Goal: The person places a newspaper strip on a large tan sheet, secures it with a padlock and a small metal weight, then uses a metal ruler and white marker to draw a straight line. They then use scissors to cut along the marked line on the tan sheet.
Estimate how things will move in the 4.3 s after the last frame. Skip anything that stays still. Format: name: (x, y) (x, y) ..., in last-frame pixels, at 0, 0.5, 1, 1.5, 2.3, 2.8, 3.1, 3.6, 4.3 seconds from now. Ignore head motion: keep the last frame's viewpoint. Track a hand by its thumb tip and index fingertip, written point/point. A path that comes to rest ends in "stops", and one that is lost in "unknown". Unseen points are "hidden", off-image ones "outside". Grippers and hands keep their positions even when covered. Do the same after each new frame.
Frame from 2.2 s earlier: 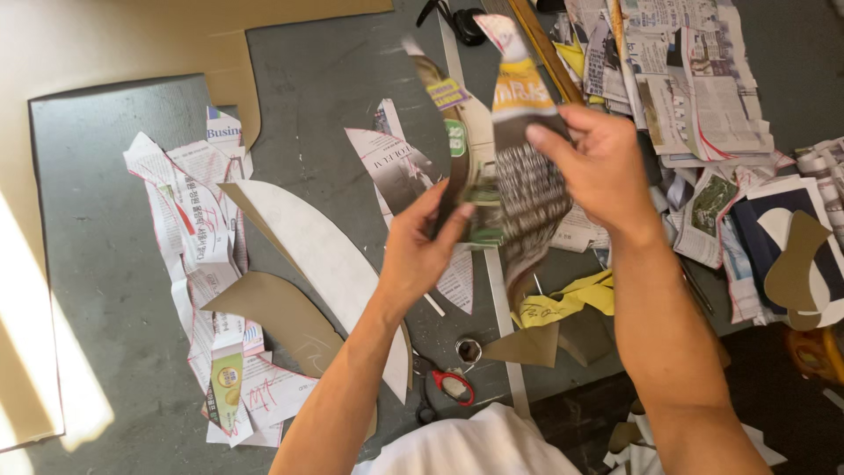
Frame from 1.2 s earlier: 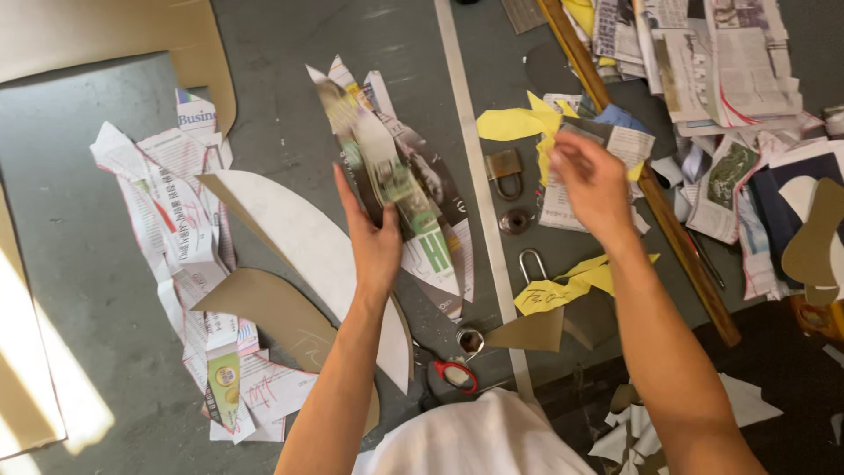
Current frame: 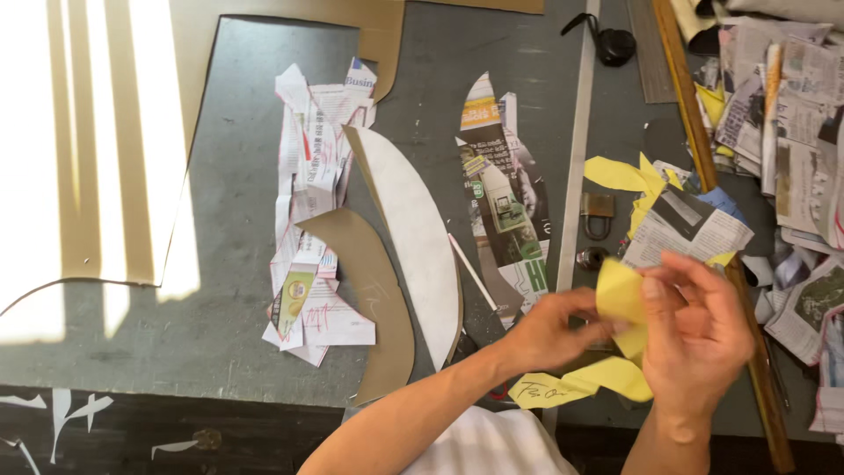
long curved yellow paper strip: (620, 336) (507, 263) (429, 287) (362, 284) (299, 225) (290, 220) stops
newspaper strip with curved edge and handwriting: (686, 235) (686, 235) (686, 235) (686, 235) (686, 235) (690, 242) (722, 236) (595, 237) (403, 313)
left hand: (624, 330)/(629, 310) (493, 228)/(499, 235) (381, 232)/(386, 236) (272, 218)/(278, 223) (302, 155)/(290, 116) (367, 205)/(362, 172) (371, 227)/(369, 198) (482, 310)/(444, 235) (369, 307)/(388, 289)
right hand: (639, 279)/(667, 255) (520, 326)/(517, 301) (502, 348)/(494, 339) (467, 339)/(461, 331) (499, 324)/(496, 298) (662, 280)/(707, 268) (741, 253)/(778, 238) (551, 273)/(587, 246) (450, 309)/(464, 239)

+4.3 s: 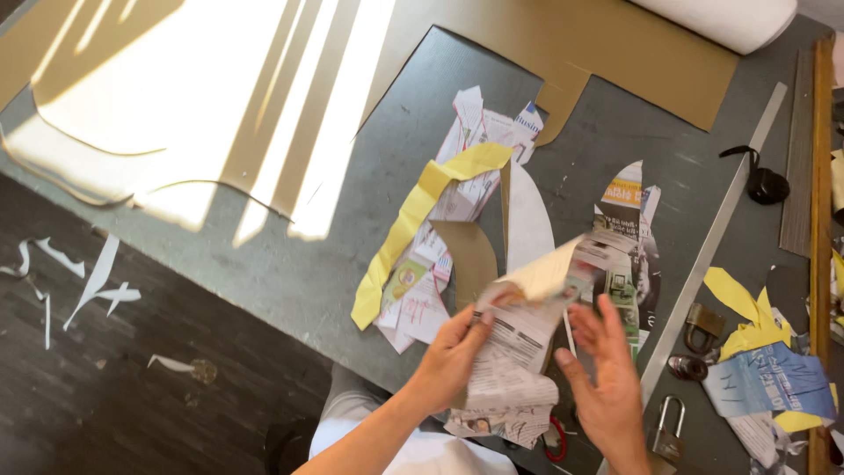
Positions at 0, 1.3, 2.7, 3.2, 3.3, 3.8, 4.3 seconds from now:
newspaper strip with curved edge and handwriting: (518, 336) (334, 82) (308, 80) (320, 84) (322, 88) (342, 87) (336, 99)
left hand: (489, 317)/(509, 308) (316, 30)/(318, 32) (266, 125)/(271, 110) (298, 127)/(307, 107) (314, 113)/(321, 90) (346, 103)/(357, 78) (355, 102)/(367, 78)
right hand: (561, 352)/(603, 297) (327, 151)/(341, 140) (298, 150)/(312, 128) (293, 161)/(321, 133) (294, 159)/(324, 132) (292, 159)/(348, 136) (284, 163)/(329, 144)

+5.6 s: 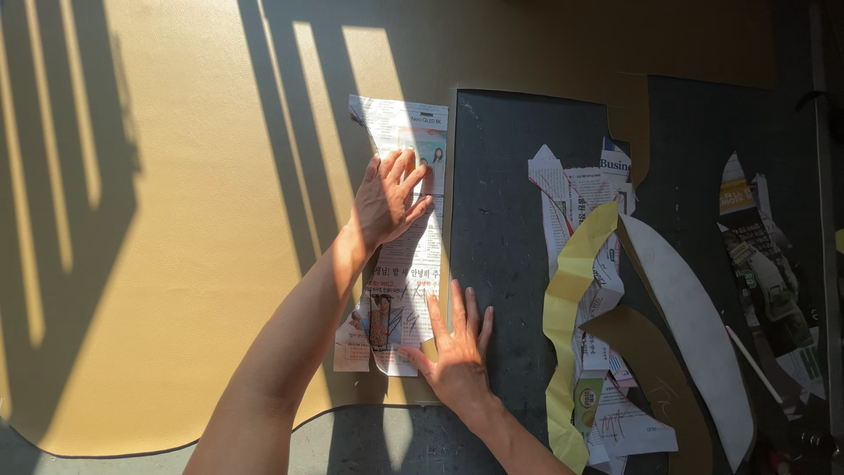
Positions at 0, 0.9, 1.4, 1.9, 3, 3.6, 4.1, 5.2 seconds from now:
left hand: (430, 201)/(423, 167) (420, 357)/(417, 326) (384, 366)/(390, 339) (377, 366)/(376, 338) (428, 346)/(420, 316) (431, 363)/(420, 339) (440, 369)/(421, 338) (433, 361)/(409, 326)
right hand: (401, 351)/(431, 296) (421, 343)/(429, 299) (408, 352)/(438, 294) (408, 351)/(439, 293) (426, 340)/(456, 283) (527, 338)/(531, 301) outside outside

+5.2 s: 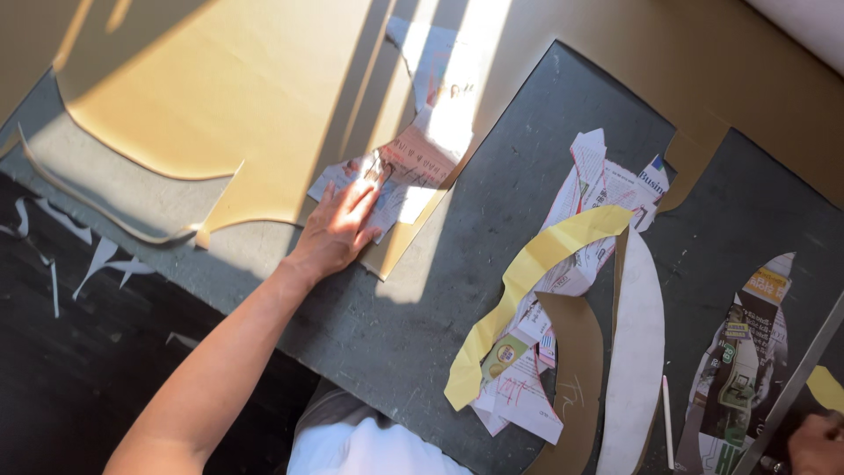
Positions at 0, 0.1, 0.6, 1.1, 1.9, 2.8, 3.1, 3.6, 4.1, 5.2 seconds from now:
newspaper strip with curved edge and handwriting: (429, 139) (429, 139) (429, 139) (429, 139) (429, 139) (437, 154) (435, 163) stops
brass padlock: (836, 425) (830, 424) (464, 204) (347, 173) (378, 186) stops
left hand: (377, 235)/(374, 190) (379, 237)/(377, 194) (369, 230)/(365, 183) (369, 232)/(339, 173) (351, 194)/(350, 164) (470, 127)/(478, 94) (476, 131)/(489, 91) (471, 135)/(485, 93) (469, 140)/(482, 96) (470, 137)/(480, 98)
right hand: (798, 400)/(818, 411) (812, 401)/(829, 410) (476, 228)/(490, 221) (355, 195)/(362, 181) (392, 218)/(415, 174) (411, 214)/(430, 185) (408, 212)/(431, 183) (420, 232)/(465, 213) (397, 261)/(392, 263) (385, 239)/(379, 251)

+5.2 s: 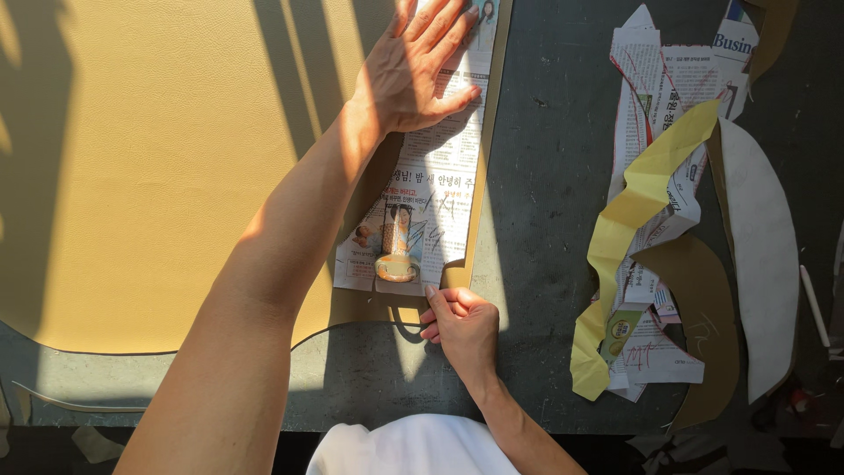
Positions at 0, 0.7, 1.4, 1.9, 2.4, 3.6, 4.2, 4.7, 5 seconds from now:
newspaper strip with curved edge and handwriting: (438, 132) (438, 132) (438, 132) (438, 132) (438, 132) (447, 91) stops
brass padlock: (396, 268) (396, 268) (432, 177) (439, 171) stops
right hand: (430, 290)/(428, 300) (431, 294)/(444, 294) (433, 193)/(431, 167) (426, 275)/(499, 214) (412, 293)/(476, 226) (443, 268)/(446, 254) (439, 268)/(442, 266) (433, 268)/(426, 282) (433, 267)/(428, 284)

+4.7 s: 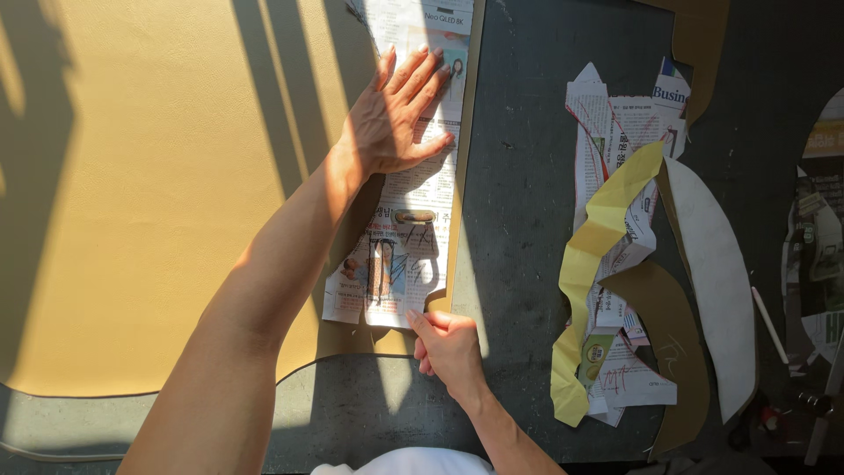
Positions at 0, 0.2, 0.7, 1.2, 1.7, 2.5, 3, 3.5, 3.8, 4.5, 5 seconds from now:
newspaper strip with curved edge and handwriting: (418, 165) (417, 161) (419, 165) (411, 181) (412, 179) (417, 179) (419, 186) (422, 178) stops
left hand: (450, 140)/(442, 67) (450, 137)/(442, 63) (449, 139)/(441, 66) (446, 142)/(435, 74) (445, 143)/(433, 74) (367, 287)/(356, 267) (377, 340)/(365, 324) (367, 352)/(366, 325) (365, 352)/(362, 323) (369, 350)/(366, 324) (374, 339)/(367, 315)
right hand: (412, 315)/(405, 330) (412, 315)/(408, 332) (412, 315)/(410, 333) (408, 317)/(410, 337) (408, 320)/(410, 339) (409, 319)/(416, 340) (411, 318)/(421, 339) (416, 314)/(426, 341) (436, 315)/(437, 324) (443, 275)/(451, 249) (774, 365)/(779, 357)

